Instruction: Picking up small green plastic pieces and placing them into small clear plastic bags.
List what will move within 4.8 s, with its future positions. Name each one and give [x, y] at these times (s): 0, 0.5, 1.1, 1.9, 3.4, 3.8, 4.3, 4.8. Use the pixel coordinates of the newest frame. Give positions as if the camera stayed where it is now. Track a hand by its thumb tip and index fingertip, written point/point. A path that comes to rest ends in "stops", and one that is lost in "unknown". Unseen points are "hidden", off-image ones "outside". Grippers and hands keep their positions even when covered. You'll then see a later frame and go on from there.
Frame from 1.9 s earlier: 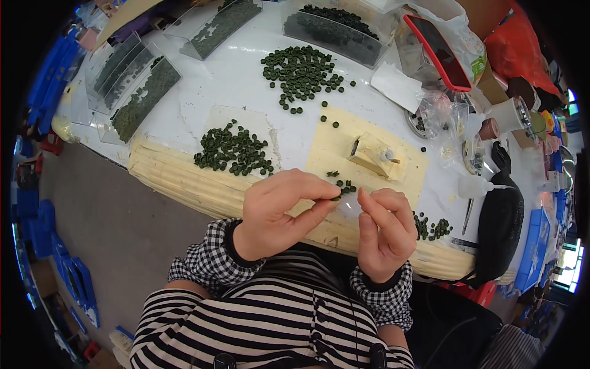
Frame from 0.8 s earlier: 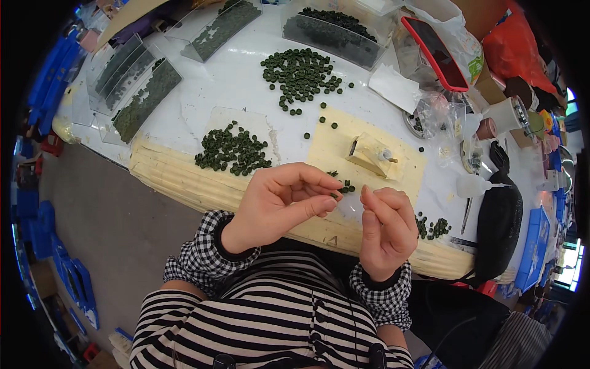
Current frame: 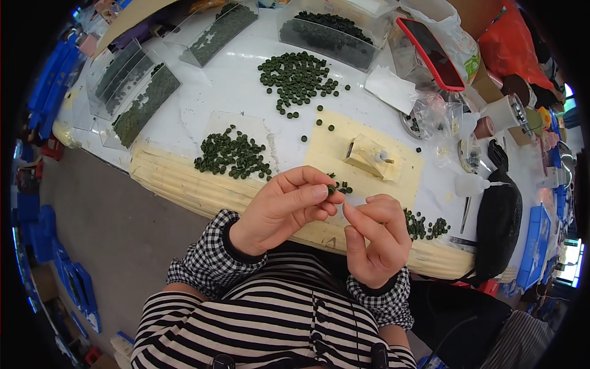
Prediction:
thin needle applicator with brown handle: [388, 161] [388, 161] [388, 161] [388, 161] [371, 191] [395, 156] [387, 160] [387, 160]
left hand: [314, 188]/[330, 180] [322, 194]/[340, 183] [322, 190]/[338, 182] [329, 208]/[340, 189] [323, 194]/[341, 182] [323, 194]/[332, 176] [321, 196]/[329, 179] [324, 198]/[334, 182]
right hand: [342, 224]/[344, 207] [340, 215]/[345, 197] [340, 215]/[343, 197] [338, 220]/[342, 201] [387, 190]/[379, 183] [400, 156]/[407, 156] [363, 196]/[369, 176] [336, 212]/[337, 190]

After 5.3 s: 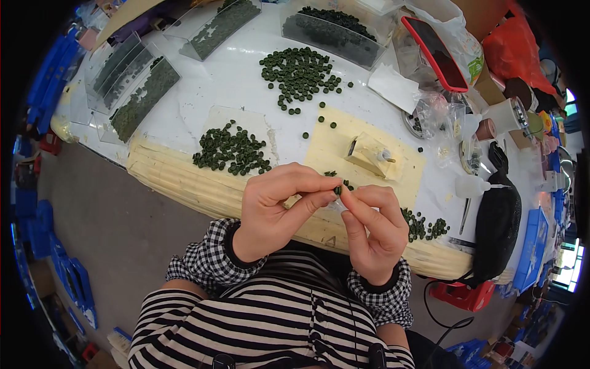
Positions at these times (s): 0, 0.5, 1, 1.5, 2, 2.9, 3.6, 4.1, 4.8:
small green plastic piece: [337, 190] [338, 191] [339, 195] [336, 205] [335, 209] [303, 148] stops
small green plastic piece: hidden hidden hidden hidden [323, 187] [323, 187] [328, 189] [334, 197] [334, 194]
left hand: [328, 198]/[338, 179] [327, 198]/[338, 181] [331, 201]/[341, 181] [331, 208]/[337, 195] [329, 211]/[336, 198] [295, 154]/[297, 142] [319, 197]/[323, 185] [322, 203]/[334, 187] [322, 194]/[337, 187]
right hand: [338, 211]/[341, 189] [340, 213]/[341, 189] [342, 211]/[345, 190] [356, 209]/[362, 188] unknown

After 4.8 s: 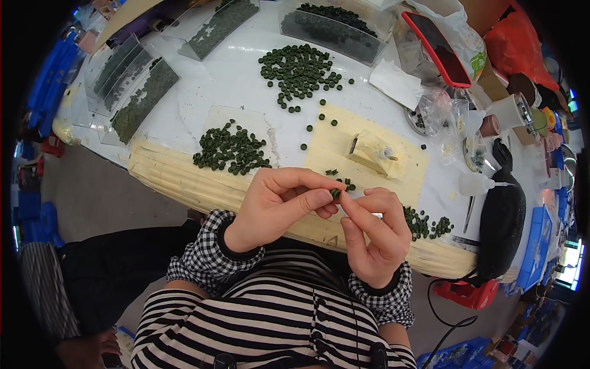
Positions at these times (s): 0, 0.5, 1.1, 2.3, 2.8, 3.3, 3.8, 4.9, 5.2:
thin needle applicator with brown handle: [392, 158] [392, 158] [392, 158] [373, 192] [397, 155] stops
left hand: [324, 194]/[338, 186] [326, 202]/[338, 186] [318, 190]/[332, 174] [325, 197]/[340, 182] [327, 205]/[334, 186] [326, 204]/[334, 184] [327, 200]/[333, 185] [327, 207]/[333, 193] [327, 207]/[334, 197]
right hand: [339, 216]/[340, 196] [339, 215]/[342, 193] [396, 175]/[407, 152] [376, 187]/[376, 183] [402, 155]/[408, 152] [344, 213]/[345, 190] [341, 215]/[341, 190] [339, 222]/[342, 197] [339, 223]/[340, 199]

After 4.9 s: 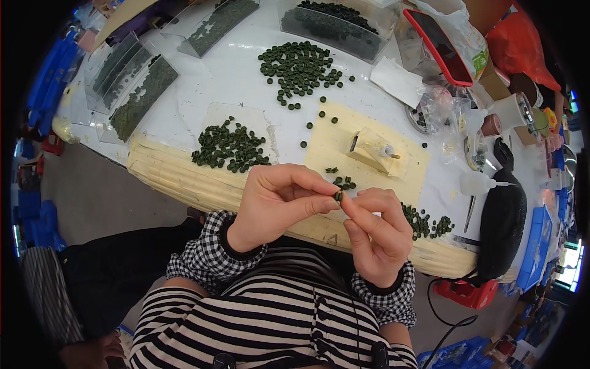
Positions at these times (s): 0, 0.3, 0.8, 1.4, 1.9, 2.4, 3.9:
small green plastic piece: [338, 196] [338, 198] [339, 200] [336, 206] [335, 204] [337, 203] [311, 154]
left hand: [327, 205]/[332, 191] [327, 205]/[334, 195] [334, 208]/[342, 189] [331, 210]/[338, 198] [330, 212]/[338, 198] [330, 211]/[347, 192] [323, 194]/[326, 182]
right hand: [339, 220]/[342, 196] [338, 222]/[340, 197] [340, 217]/[343, 195] [362, 210]/[367, 189] [361, 209]/[368, 188] unknown

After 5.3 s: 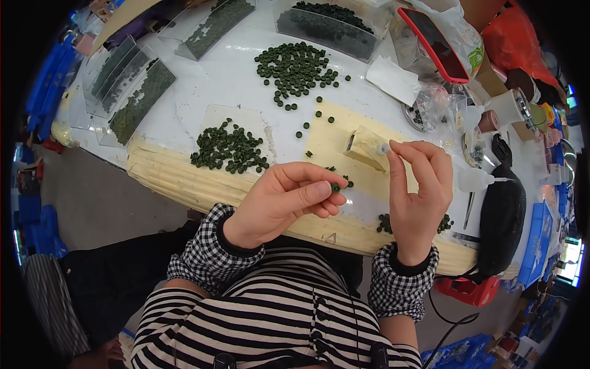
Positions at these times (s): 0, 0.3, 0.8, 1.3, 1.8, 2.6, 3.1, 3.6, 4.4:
small green plastic piece: [336, 187] [337, 196] [339, 201] [337, 199] [322, 187] [341, 195] [342, 192] [339, 188] [346, 184]
thin needle applicator with brown handle: [390, 150] [398, 189] [374, 193] [401, 167] [388, 150] stops
left hand: [319, 184]/[341, 181] [325, 184]/[342, 197] [329, 191]/[343, 202] [327, 189]/[341, 199] [310, 175]/[324, 193] [329, 182]/[340, 190] [330, 201]/[336, 182] [328, 201]/[332, 181] [331, 204]/[342, 181]
right hand: [394, 157]/[398, 142] [400, 180]/[405, 177] [375, 184]/[376, 184] [406, 163]/[407, 167] [391, 151]/[401, 142] [346, 200]/[350, 189] [347, 198]/[352, 186] [341, 209]/[342, 187] [344, 202]/[346, 182]

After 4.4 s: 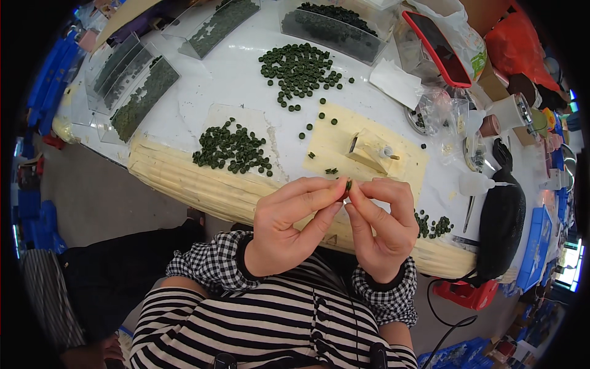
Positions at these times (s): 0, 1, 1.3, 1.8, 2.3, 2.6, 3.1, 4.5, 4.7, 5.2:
small green plastic piece: [348, 186] [340, 202] [340, 202] [339, 205] [329, 225] [327, 224] [334, 213] [339, 206] [339, 207] [305, 160]
left hand: [333, 206]/[345, 183] [330, 209]/[333, 194] [329, 209]/[334, 195] [331, 207]/[338, 191] [331, 225]/[332, 213] [329, 223]/[331, 212] [328, 222]/[339, 203] [330, 210]/[341, 194] [330, 210]/[341, 193] [303, 170]/[302, 160]
right hand: [346, 204]/[349, 185] [338, 219]/[340, 202] [338, 220]/[339, 203] [344, 218]/[345, 201] [358, 218]/[363, 201] [360, 217]/[364, 200] [362, 214]/[366, 198] [344, 225]/[344, 210] [341, 225]/[341, 210] [356, 217]/[360, 200]

